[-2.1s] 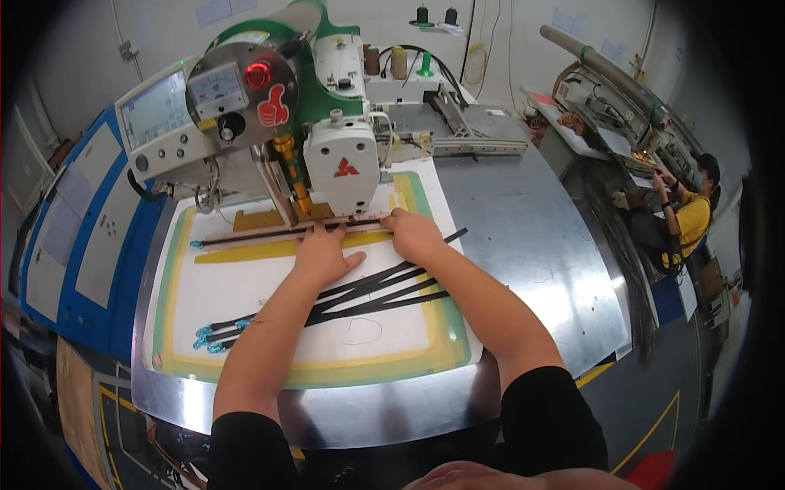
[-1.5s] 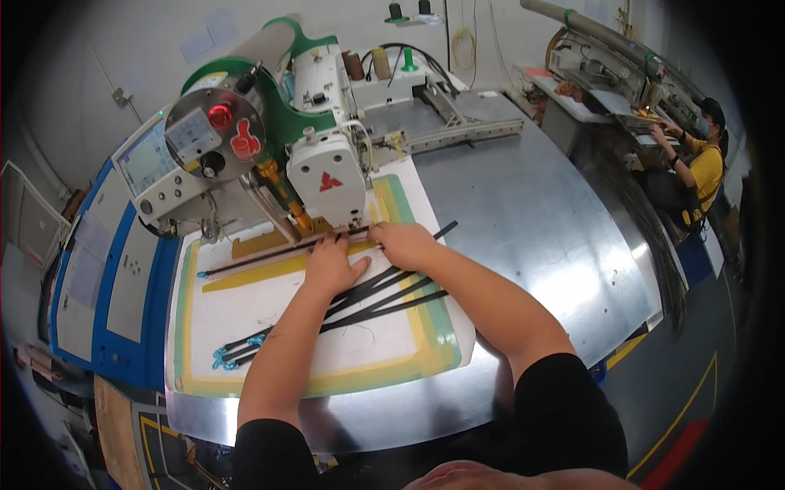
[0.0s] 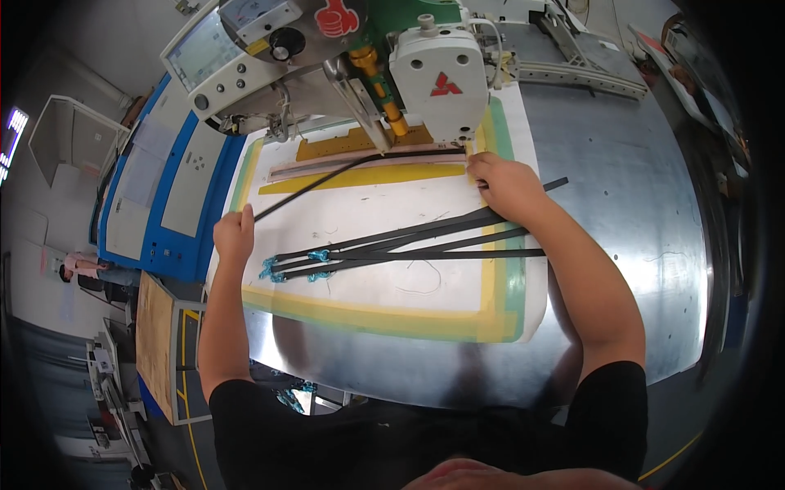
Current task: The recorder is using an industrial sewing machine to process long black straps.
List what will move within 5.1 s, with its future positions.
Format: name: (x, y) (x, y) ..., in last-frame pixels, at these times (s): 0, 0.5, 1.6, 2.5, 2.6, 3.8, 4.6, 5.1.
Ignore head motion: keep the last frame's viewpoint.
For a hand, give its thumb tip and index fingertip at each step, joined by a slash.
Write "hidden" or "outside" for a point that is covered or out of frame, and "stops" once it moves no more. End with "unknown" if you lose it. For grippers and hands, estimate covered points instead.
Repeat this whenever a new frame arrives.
black strap with blue clasp: (350, 165) (348, 246) (356, 239) hidden hidden hidden hidden hidden
black strap with blue clasp: hidden hidden hidden hidden hidden (417, 226) (423, 204) (480, 205)
bunch of black straps with blue clasps: (405, 244) (405, 244) (405, 244) (405, 244) (405, 244) (405, 244) (489, 257) (473, 274)
left hand: (249, 206)/(245, 224) (247, 315)/(248, 333) (261, 294)/(260, 308) (313, 239)/(316, 229) (314, 235)/(314, 226) (279, 216)/(296, 213) (299, 235)/(305, 224) (400, 229)/(411, 219)

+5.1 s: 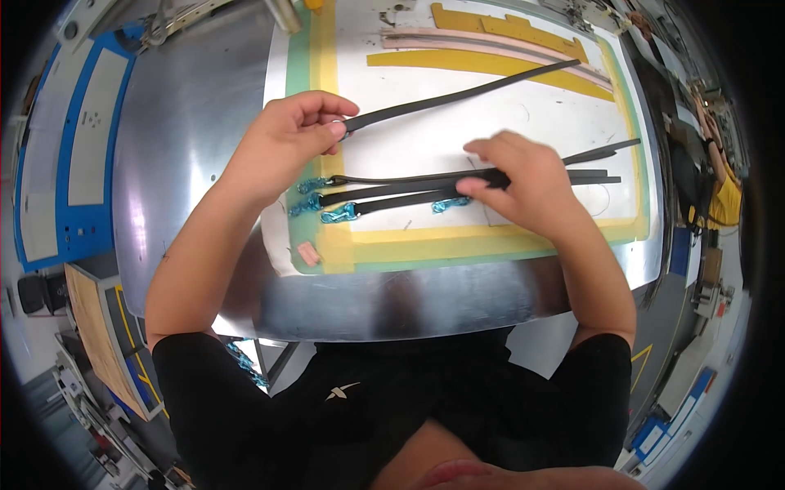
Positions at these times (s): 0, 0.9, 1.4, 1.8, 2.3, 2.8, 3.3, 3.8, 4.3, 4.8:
black strap with blue clasp: (454, 97) (518, 52) (514, 45) (512, 45) (524, 49) (426, 43) (509, 51) (509, 55) (502, 53) (527, 51)
bunch of black straps with blue clasps: (448, 184) (473, 180) stops
left hand: (343, 130)/(355, 116) (377, 46)/(365, 38) (374, 51)/(389, 39) (363, 54)/(388, 41) (374, 58)/(386, 45) (366, 58)/(386, 42) (353, 58)/(380, 38) (361, 56)/(384, 36) (372, 63)/(387, 39) (387, 61)/(388, 39)
right hand: (468, 184)/(472, 150) (440, 58)/(428, 45) (444, 48)/(418, 44) (444, 46)/(415, 43) (434, 47)/(433, 42) (449, 42)/(474, 26) (560, 66)/(584, 63) (620, 96)/(642, 97) (622, 97)/(620, 91) (460, 54)/(459, 44)

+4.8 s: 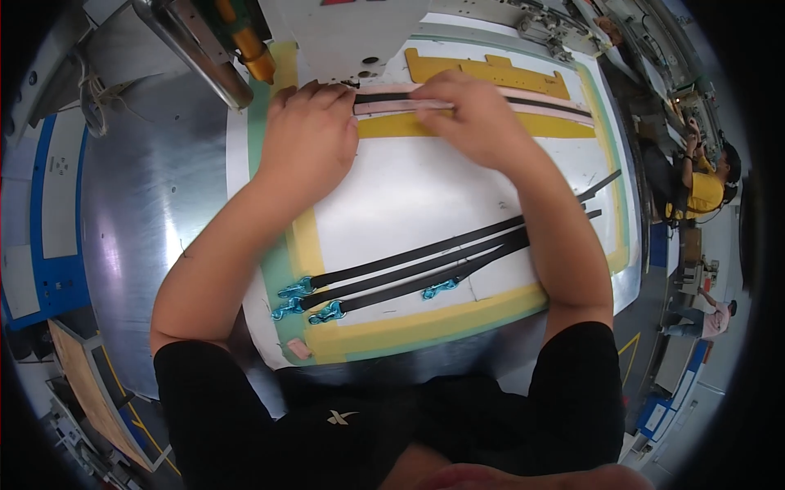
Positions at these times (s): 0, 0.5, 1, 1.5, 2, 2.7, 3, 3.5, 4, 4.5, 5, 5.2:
black strap with blue clasp: (505, 100) (485, 97) (484, 95) (482, 96) (483, 93) (480, 95) (479, 94) (479, 95) (486, 94) (489, 88) (480, 89) (482, 90)
left hand: (352, 123)/(353, 94) (357, 136)/(354, 113) (361, 137)/(353, 104) (366, 144)/(347, 98) (361, 141)/(343, 94) (366, 144)/(345, 98) (371, 143)/(347, 97) (379, 143)/(352, 101) (375, 136)/(357, 98) (372, 130)/(353, 95) (405, 138)/(375, 89) (396, 141)/(372, 87)
right hand: (432, 108)/(430, 94) (404, 126)/(396, 105) (406, 122)/(394, 104) (407, 124)/(395, 105) (411, 118)/(395, 104) (418, 120)/(398, 105) (419, 120)/(399, 103) (414, 120)/(397, 102) (416, 118)/(391, 99) (451, 110)/(433, 93) (435, 110)/(422, 98) (437, 107)/(428, 101)

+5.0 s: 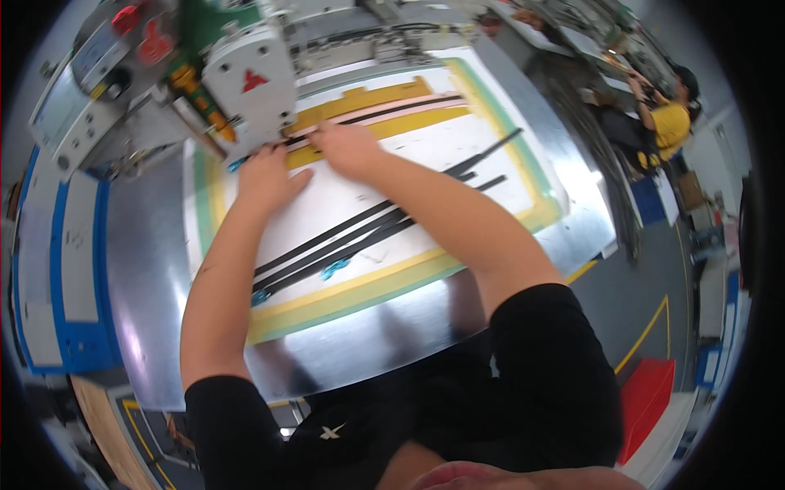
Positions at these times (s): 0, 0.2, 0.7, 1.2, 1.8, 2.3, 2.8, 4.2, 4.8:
black strap with blue clasp: (353, 120) (358, 120) (366, 115) (369, 113) (338, 125) (324, 130) (324, 135) (281, 150) (261, 160)
left hand: (305, 174)/(281, 147) (299, 178)/(278, 146) (291, 172)/(276, 144) (310, 165)/(290, 136) (332, 167)/(302, 142) (337, 165)/(303, 142) (356, 166)/(324, 137) (363, 167)/(330, 135) (353, 171)/(325, 137)
right hand: (323, 148)/(315, 143) (325, 145)/(321, 144) (349, 135)/(347, 137) (346, 138)/(342, 138) (410, 121)/(400, 122) (396, 126)/(386, 126) (390, 132)/(376, 130) (391, 137)/(376, 134) (379, 148)/(361, 138)

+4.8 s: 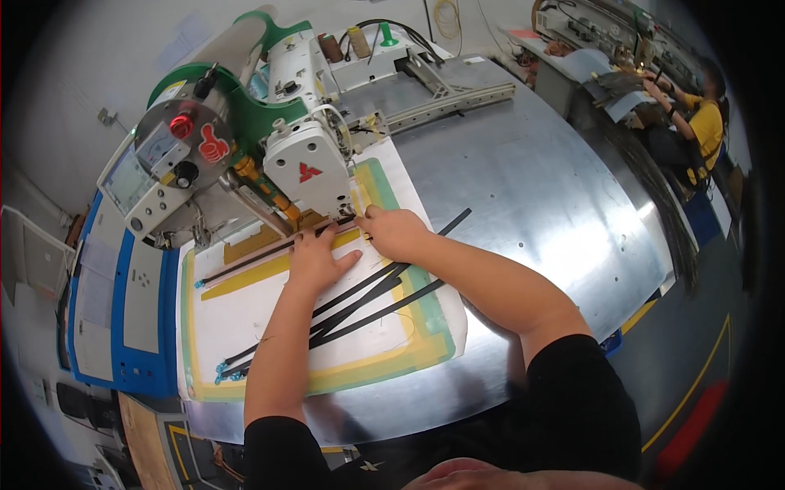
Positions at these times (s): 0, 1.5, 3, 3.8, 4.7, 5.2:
black strap with blue clasp: (280, 250) (301, 237) (362, 211) (423, 189) stops
bunch of black straps with blue clasps: (350, 306) (350, 306) (399, 288) (421, 268) stops
left hand: (356, 256)/(335, 225) (262, 278)/(248, 259) (325, 254)/(306, 235) (372, 246)/(355, 217) (358, 249)/(344, 222) (360, 246)/(341, 221)
right hand: (376, 236)/(363, 226) (398, 208)/(393, 197) (432, 285)/(424, 263) (387, 207)/(382, 201) (388, 211)/(382, 203) (384, 220)/(373, 213)

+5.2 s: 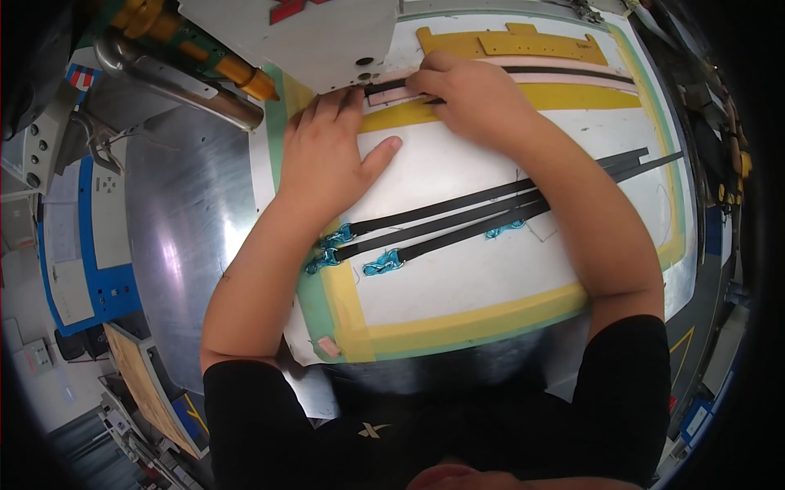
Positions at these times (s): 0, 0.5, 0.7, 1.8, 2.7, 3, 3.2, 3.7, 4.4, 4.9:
black strap with blue clasp: (513, 69) (505, 68) (504, 68) (504, 68) (528, 66) (507, 67) (505, 66) (491, 67) (463, 71) (451, 74)
left hand: (388, 140)/(356, 90) (390, 138)/(358, 91) (390, 140)/(357, 94) (396, 135)/(357, 90) (385, 128)/(348, 90) (378, 130)/(343, 94) (376, 126)/(348, 86) (384, 128)/(354, 95) (386, 128)/(359, 94) (401, 131)/(371, 94)
right hand: (437, 100)/(417, 85) (435, 100)/(410, 87) (434, 101)/(409, 89) (437, 98)/(410, 89) (468, 86)/(454, 86) (467, 93)/(454, 90) (463, 91)/(450, 88) (463, 94)/(447, 87) (504, 91)/(491, 89) (486, 94)/(475, 93)

